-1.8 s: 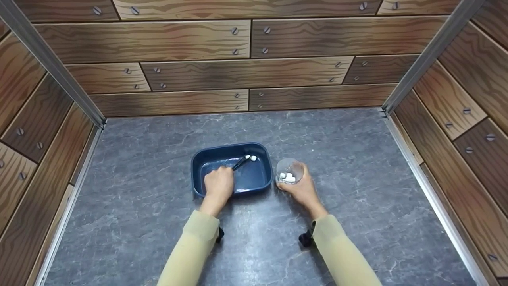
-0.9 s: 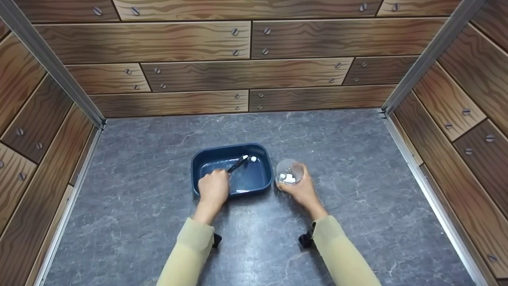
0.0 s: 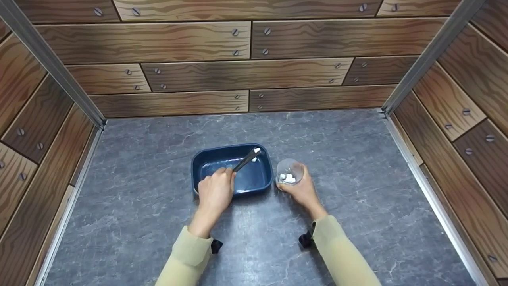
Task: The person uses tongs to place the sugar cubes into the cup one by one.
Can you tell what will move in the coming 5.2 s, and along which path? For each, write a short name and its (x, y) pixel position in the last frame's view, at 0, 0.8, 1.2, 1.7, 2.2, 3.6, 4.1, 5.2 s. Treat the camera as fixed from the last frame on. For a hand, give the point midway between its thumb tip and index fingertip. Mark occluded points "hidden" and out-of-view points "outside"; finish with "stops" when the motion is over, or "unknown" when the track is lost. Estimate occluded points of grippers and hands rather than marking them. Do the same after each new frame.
black tongs: (241, 164) (272, 175) (271, 179) (263, 174) (248, 172) (241, 166) stops
white sugar cube: (257, 150) (290, 164) (290, 169) hidden hidden hidden hidden hidden
left hand: (241, 178) (267, 188) (269, 190) (261, 186) (247, 183) (242, 178) stops

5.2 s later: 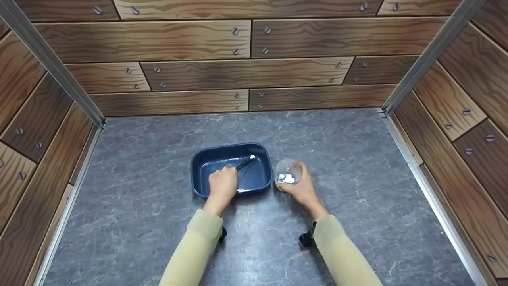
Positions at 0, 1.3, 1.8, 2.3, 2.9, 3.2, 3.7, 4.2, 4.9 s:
black tongs: (241, 165) (235, 167) (237, 168) (256, 171) (270, 175) (264, 171) (223, 161) (191, 163) (168, 183)
white sugar cube: (252, 157) (248, 155) (252, 155) (273, 157) (287, 164) hidden hidden hidden hidden
left hand: (241, 177) (235, 180) (237, 181) (253, 184) (266, 187) (260, 181) (228, 173) (195, 176) (176, 194)

